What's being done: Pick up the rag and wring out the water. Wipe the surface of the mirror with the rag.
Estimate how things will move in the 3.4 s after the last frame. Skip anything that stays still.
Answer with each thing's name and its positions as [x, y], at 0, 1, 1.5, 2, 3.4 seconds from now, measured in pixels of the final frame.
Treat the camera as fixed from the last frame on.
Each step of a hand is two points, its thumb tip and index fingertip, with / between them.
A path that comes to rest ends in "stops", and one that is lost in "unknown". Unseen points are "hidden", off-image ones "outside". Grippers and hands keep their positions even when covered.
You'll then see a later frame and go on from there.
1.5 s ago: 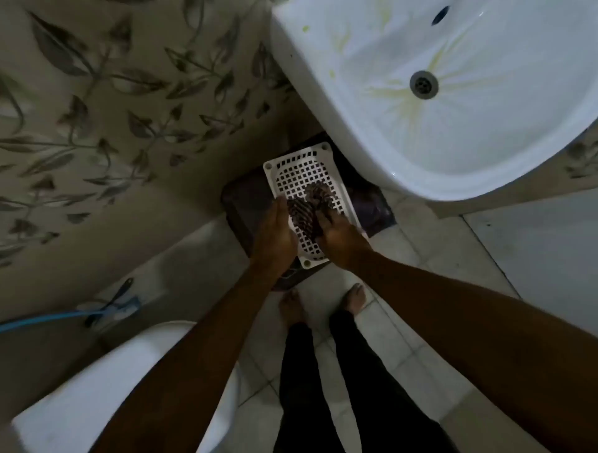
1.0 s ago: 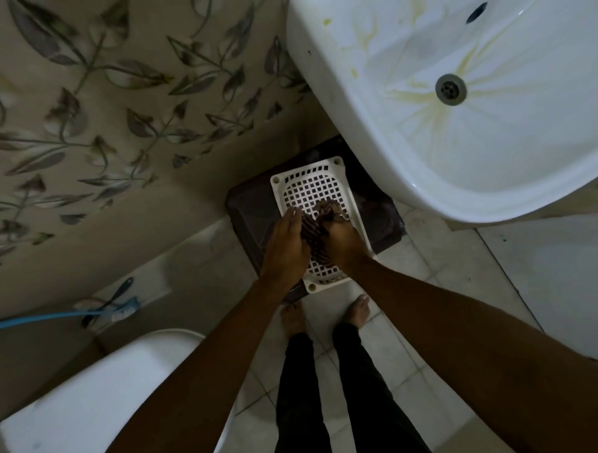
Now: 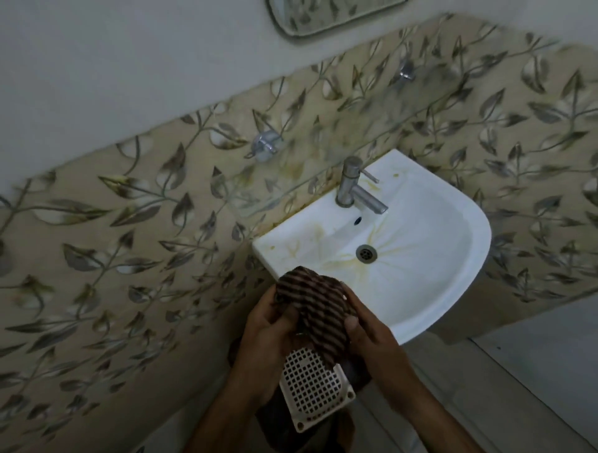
brown striped rag: [315, 306] [399, 22] outside outside hidden
left hand: [300, 306]/[304, 280] [396, 15]/outside outside outside unknown
right hand: [337, 314]/[335, 286] [422, 5]/outside outside outside unknown

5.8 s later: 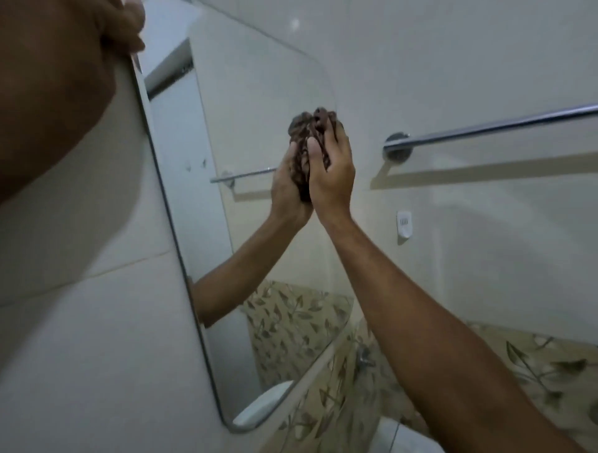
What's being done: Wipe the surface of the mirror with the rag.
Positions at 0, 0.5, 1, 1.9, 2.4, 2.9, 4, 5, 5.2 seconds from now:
brown striped rag: [314, 148] [279, 161] [218, 183] [233, 239] [250, 271] [274, 269] [330, 270] [251, 302] [270, 356]

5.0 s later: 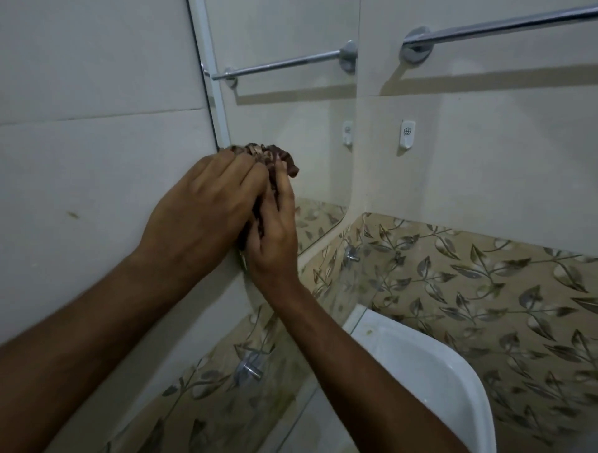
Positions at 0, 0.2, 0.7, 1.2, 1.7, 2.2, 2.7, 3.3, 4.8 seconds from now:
brown striped rag: [270, 173] [281, 225] [285, 221] [316, 223] [330, 205] [342, 207] [349, 156] [348, 48] outside
left hand: [237, 189]/[253, 184] [225, 191]/[247, 195] [258, 204]/[260, 203] [299, 242]/[273, 224] [289, 247]/[271, 227] [289, 234]/[274, 224] [332, 153]/[339, 165] [276, 77]/[277, 48] [261, 35]/[256, 38]
right hand: [254, 204]/[266, 170] [279, 228]/[298, 204] [269, 234]/[287, 207] [313, 225]/[329, 209] [335, 200]/[344, 192] [346, 198]/[349, 197] [350, 140]/[357, 136] [355, 22]/[350, 37] outside

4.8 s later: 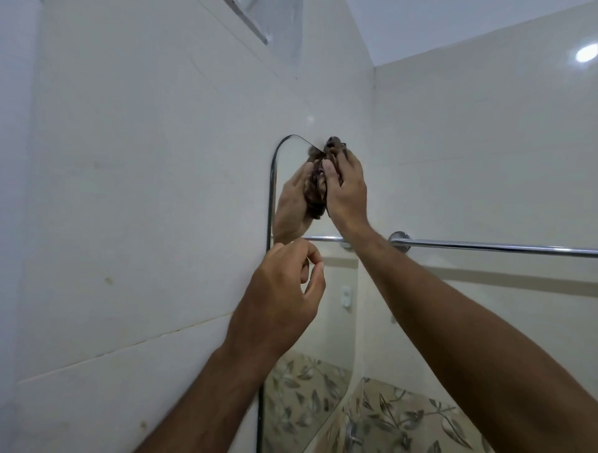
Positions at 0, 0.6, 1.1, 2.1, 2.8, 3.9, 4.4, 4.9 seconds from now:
brown striped rag: [327, 173] [295, 168] [297, 182] [296, 209] [292, 338] [289, 419] [300, 416] [325, 395]
left hand: [320, 265]/[318, 269] [317, 269]/[316, 273] [301, 261]/[305, 248] [270, 221]/[271, 211] [279, 324]/[274, 326] [264, 437]/[266, 422] [289, 434]/[280, 433] [314, 431]/[312, 423]
right hand: [329, 163]/[334, 148] [292, 170]/[297, 135] [298, 189]/[307, 159] [291, 218]/[299, 183] [286, 349]/[298, 312] [280, 440]/[292, 396] [296, 426]/[310, 393] [323, 396]/[333, 375]

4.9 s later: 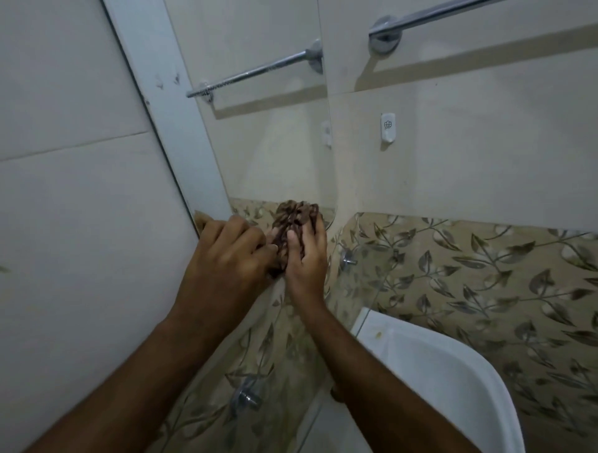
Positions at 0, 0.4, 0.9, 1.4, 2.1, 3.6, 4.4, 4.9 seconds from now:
brown striped rag: [296, 229] [325, 205] [304, 96] [294, 15] outside [164, 66] [229, 247] [249, 297]
left hand: [268, 255]/[267, 250] [266, 245]/[273, 236] [292, 117]/[280, 126] [224, 43]/[220, 36] outside [87, 59]/[96, 93] [173, 218]/[170, 230] [200, 309]/[200, 311]
right hand: [292, 230]/[304, 211] [328, 197]/[336, 189] [305, 86]/[313, 69] outside outside [155, 94]/[147, 32] [216, 266]/[225, 225] [241, 311]/[244, 278]

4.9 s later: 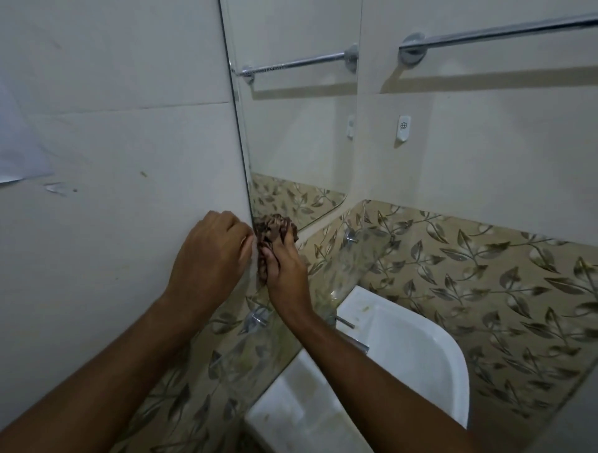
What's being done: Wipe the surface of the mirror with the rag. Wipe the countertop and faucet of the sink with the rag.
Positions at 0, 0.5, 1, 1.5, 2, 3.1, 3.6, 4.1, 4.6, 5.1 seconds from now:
brown striped rag: [274, 239] [298, 274] [294, 312] [243, 367] [233, 363] [249, 400] [252, 379] [258, 359] [285, 327] [271, 328]
left hand: [245, 233]/[242, 237] [244, 274]/[246, 270] [221, 340]/[226, 329] [210, 363]/[216, 353] [205, 381]/[209, 371] [218, 386]/[222, 366] [236, 360]/[236, 351] [238, 368]/[240, 355] [247, 342]/[250, 328] [256, 346]/[257, 329]
right hand: [267, 248]/[271, 225] [304, 256]/[302, 247] [304, 288]/[295, 285] [221, 353]/[235, 328] [217, 374]/[223, 326] [250, 396]/[240, 370] [247, 365]/[241, 342] [256, 352]/[250, 325] [284, 313]/[285, 292] [261, 350]/[260, 334]

